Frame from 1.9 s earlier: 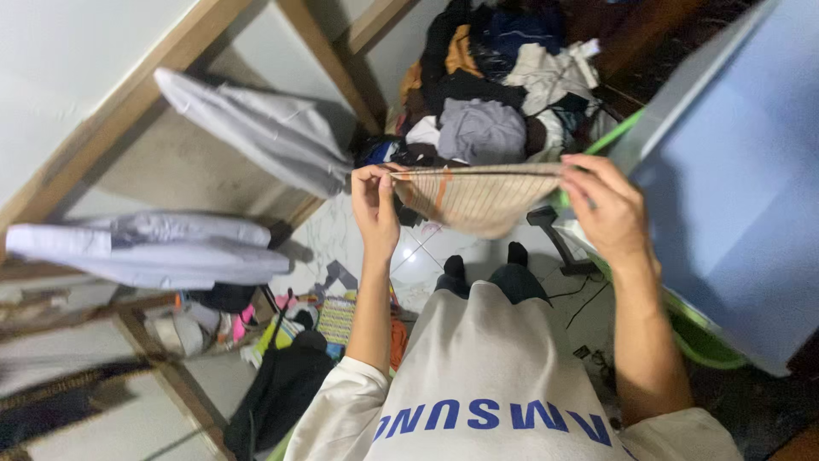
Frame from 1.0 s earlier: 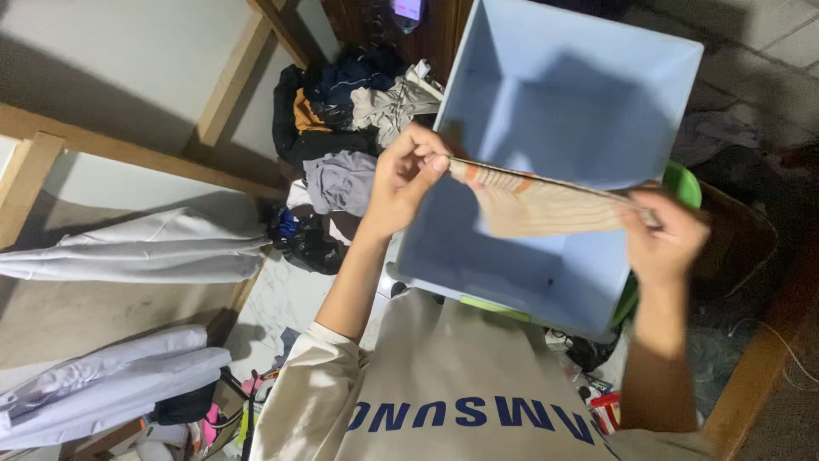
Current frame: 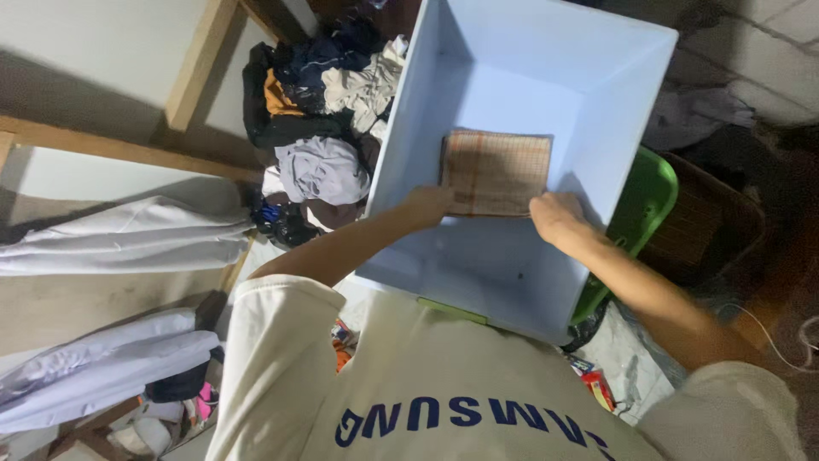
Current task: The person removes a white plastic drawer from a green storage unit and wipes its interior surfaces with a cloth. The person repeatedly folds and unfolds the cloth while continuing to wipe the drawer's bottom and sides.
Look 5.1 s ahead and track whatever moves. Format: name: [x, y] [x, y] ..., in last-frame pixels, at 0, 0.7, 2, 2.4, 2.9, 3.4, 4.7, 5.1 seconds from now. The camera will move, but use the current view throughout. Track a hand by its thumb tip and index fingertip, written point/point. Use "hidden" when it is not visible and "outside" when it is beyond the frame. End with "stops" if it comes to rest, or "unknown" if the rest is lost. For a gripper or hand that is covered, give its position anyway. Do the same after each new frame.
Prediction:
beige cloth with orange stripes: [496, 173] [498, 153] [484, 147] [454, 225] [451, 134] [429, 210] [489, 136] [427, 232]
bluish-white plastic drawer: [512, 170] [506, 151] [500, 156] [488, 154] [486, 152] [490, 153] [493, 163] [495, 159]
left hand: [442, 209]/[444, 205] [394, 162]/[383, 140] [375, 201]/[378, 188] [370, 196]/[367, 167] [369, 196]/[371, 173] [371, 194]/[374, 171] [373, 203]/[375, 180] [373, 203]/[374, 179]
right hand: [543, 213]/[546, 220] [475, 183]/[467, 163] [449, 144]/[477, 109] [437, 235]/[443, 204] [441, 147]/[453, 126] [417, 232]/[406, 200] [463, 141]/[488, 110] [417, 231]/[414, 199]

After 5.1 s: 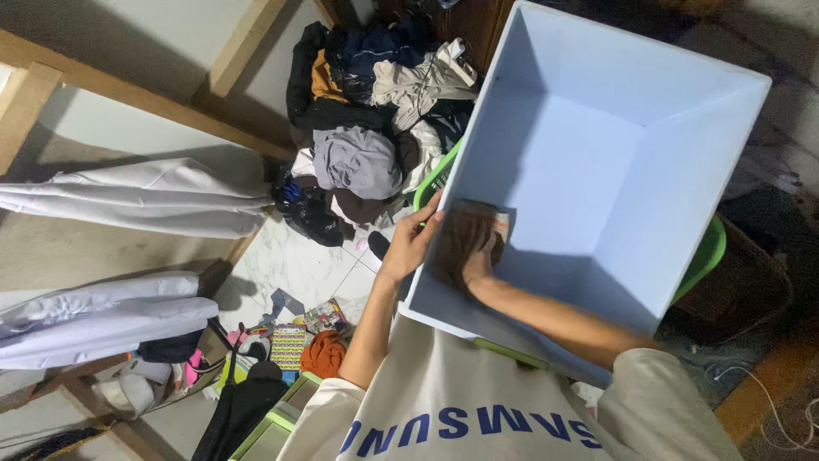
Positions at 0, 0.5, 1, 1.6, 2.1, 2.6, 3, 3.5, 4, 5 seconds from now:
beige cloth with orange stripes: [472, 243] [529, 144] [526, 248] [505, 194] [527, 207] [523, 194] [539, 177] [550, 219] [559, 220] [561, 232]
bluish-white plastic drawer: [582, 192] [581, 195] [575, 195] [591, 199] [607, 207] [592, 193] [586, 190] [585, 192] [585, 185] [589, 181]
left hand: [439, 215]/[443, 190] [442, 218]/[444, 194] [439, 215]/[440, 191] [455, 228]/[451, 194] [506, 217]/[521, 193] [523, 219]/[550, 187] [550, 196]/[557, 154] [547, 224]/[578, 207] [554, 215]/[589, 198] [561, 262]/[582, 218]
right hand: [463, 240]/[465, 207] [517, 165]/[528, 124] [502, 264]/[519, 226] [489, 221]/[496, 177] [527, 219]/[519, 190] [714, 201]/[738, 188] [707, 203]/[741, 180] [695, 207]/[750, 175] [696, 211]/[744, 173] [699, 209]/[753, 167]

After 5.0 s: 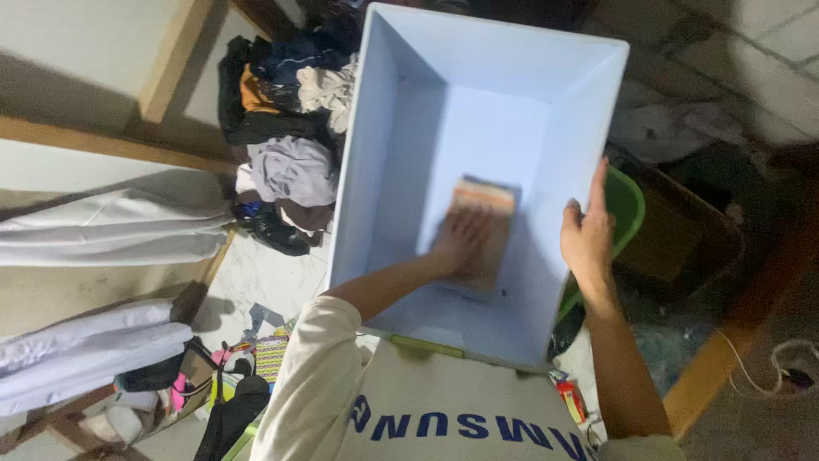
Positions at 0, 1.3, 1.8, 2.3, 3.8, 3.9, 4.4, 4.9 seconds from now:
beige cloth with orange stripes: [477, 234] [442, 156] [451, 248] [435, 177] [499, 261] [501, 252] [520, 172] [444, 161]
bluish-white plastic drawer: [471, 187] [477, 197] [485, 199] [480, 200] [483, 198] [483, 201] [477, 202] [485, 197]
left hand: [481, 263]/[494, 219] [477, 174]/[440, 131] [434, 284]/[464, 237] [446, 194]/[446, 155] [495, 285]/[513, 255] [514, 249]/[521, 231] [527, 163]/[546, 140] [465, 162]/[452, 122]
right hand: [573, 205]/[611, 160] [574, 211]/[600, 176] [579, 211]/[606, 178] [580, 212]/[603, 178] [585, 210]/[613, 176] stops

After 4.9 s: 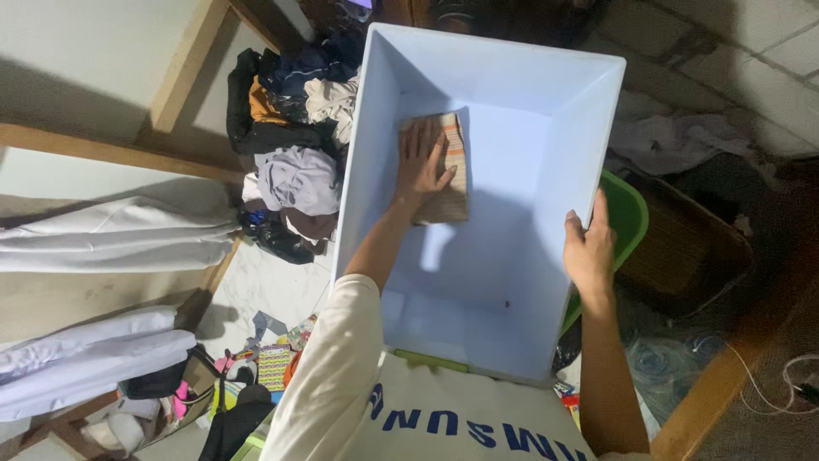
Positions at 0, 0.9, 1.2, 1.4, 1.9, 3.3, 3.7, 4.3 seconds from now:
beige cloth with orange stripes: [434, 169] [505, 166] [456, 152] [418, 157] [441, 241] [466, 279] [417, 253] [453, 159]
bluish-white plastic drawer: [471, 205] [467, 207] [469, 205] [473, 206] [477, 201] [469, 204] [472, 205] [500, 218]
left hand: [454, 170]/[440, 131] [532, 176]/[531, 134] [484, 160]/[474, 114] [444, 161]/[430, 120] [459, 257]/[464, 216] [470, 301]/[503, 290] [428, 268]/[443, 252] [468, 174]/[444, 131]
right hand: [570, 215]/[593, 183] [569, 214]/[590, 185] [572, 216]/[591, 186] [571, 215]/[591, 184] [573, 214]/[596, 185] [571, 217]/[588, 188] [568, 219]/[588, 187] [596, 226]/[608, 191]

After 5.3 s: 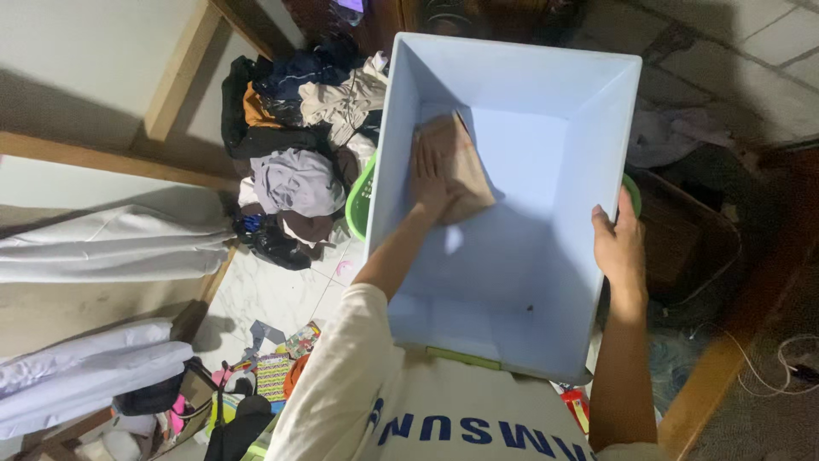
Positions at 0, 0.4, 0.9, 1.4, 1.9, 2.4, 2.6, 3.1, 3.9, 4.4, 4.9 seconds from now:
beige cloth with orange stripes: [450, 169] [431, 246] [441, 154] [519, 167] [474, 157] [473, 154] [505, 159] [524, 216] [486, 155] [423, 242] [476, 166]
left hand: [467, 183]/[436, 141] [466, 257]/[453, 215] [459, 161]/[451, 125] [523, 170]/[537, 138] [472, 176]/[487, 139] [484, 164]/[485, 128] [515, 165]/[520, 131] [516, 238]/[538, 209] [478, 198]/[494, 144] [452, 261]/[462, 221] [489, 200]/[500, 163]

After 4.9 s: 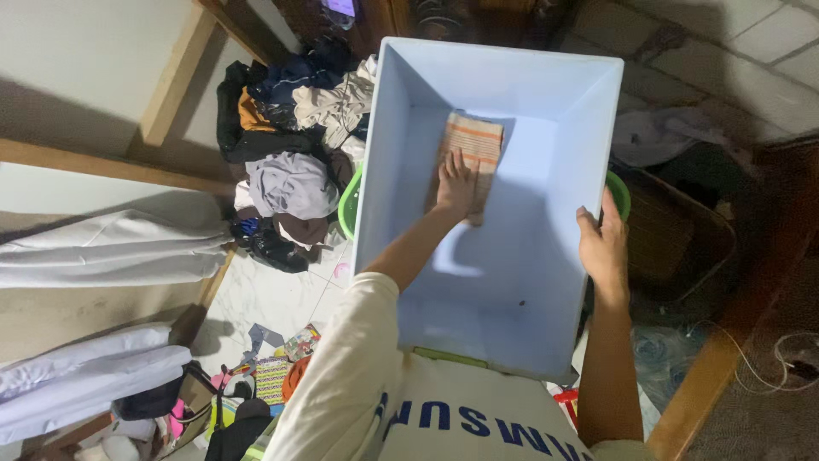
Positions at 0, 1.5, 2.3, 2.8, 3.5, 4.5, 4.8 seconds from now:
beige cloth with orange stripes: [467, 168] [483, 231] [486, 158] [464, 218] [460, 195] [457, 266] [478, 191]
left hand: [482, 201]/[491, 165] [464, 257]/[487, 244] [466, 178]/[477, 146] [442, 258]/[450, 218] [441, 224]/[440, 195] [436, 298]/[437, 290] [456, 224]/[464, 193]
right hand: [580, 210]/[594, 180] [575, 206]/[610, 164] [501, 171]/[509, 137] [472, 243]/[482, 198] [458, 216]/[476, 177] [465, 290]/[471, 264] [491, 201]/[501, 171]

